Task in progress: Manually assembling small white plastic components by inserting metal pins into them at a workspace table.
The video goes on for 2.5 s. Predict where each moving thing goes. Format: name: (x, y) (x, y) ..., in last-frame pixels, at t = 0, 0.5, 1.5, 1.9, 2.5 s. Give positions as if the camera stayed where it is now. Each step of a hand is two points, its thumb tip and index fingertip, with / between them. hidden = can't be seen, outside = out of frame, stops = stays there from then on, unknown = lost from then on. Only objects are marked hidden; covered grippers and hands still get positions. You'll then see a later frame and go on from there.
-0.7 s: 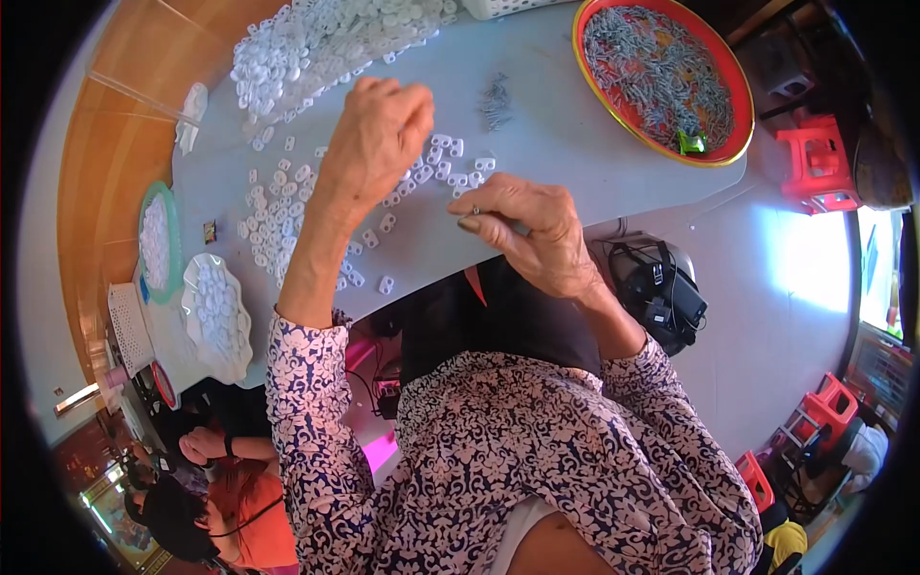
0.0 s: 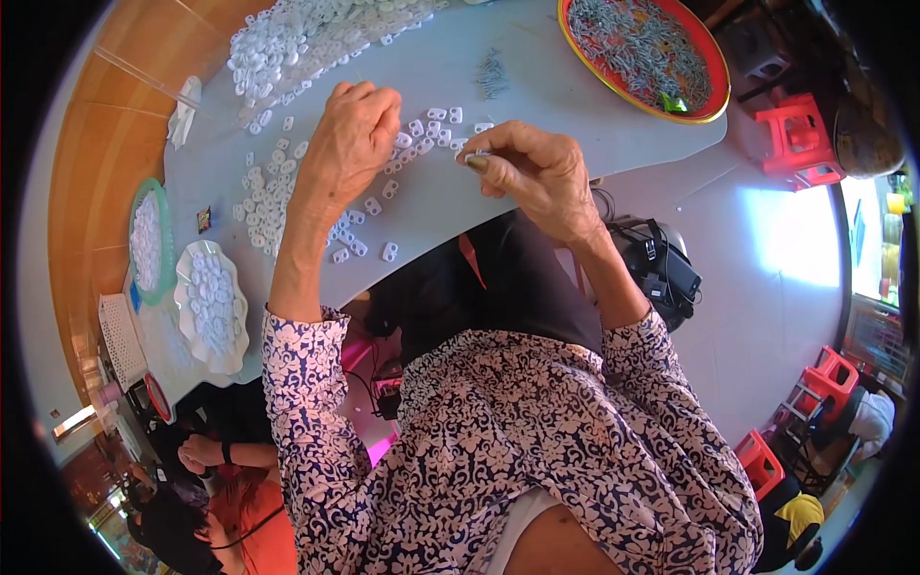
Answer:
small metal pin: (480, 152) (480, 152) (485, 138) (487, 132) (484, 140)
left hand: (388, 110)/(386, 113) (396, 156)/(400, 141) (452, 133)/(458, 129) (458, 143)/(468, 162) (458, 132)/(456, 160)
right hand: (479, 164)/(468, 154) (474, 166)/(465, 149) (477, 166)/(464, 153) (493, 142)/(480, 126) (490, 153)/(481, 121)

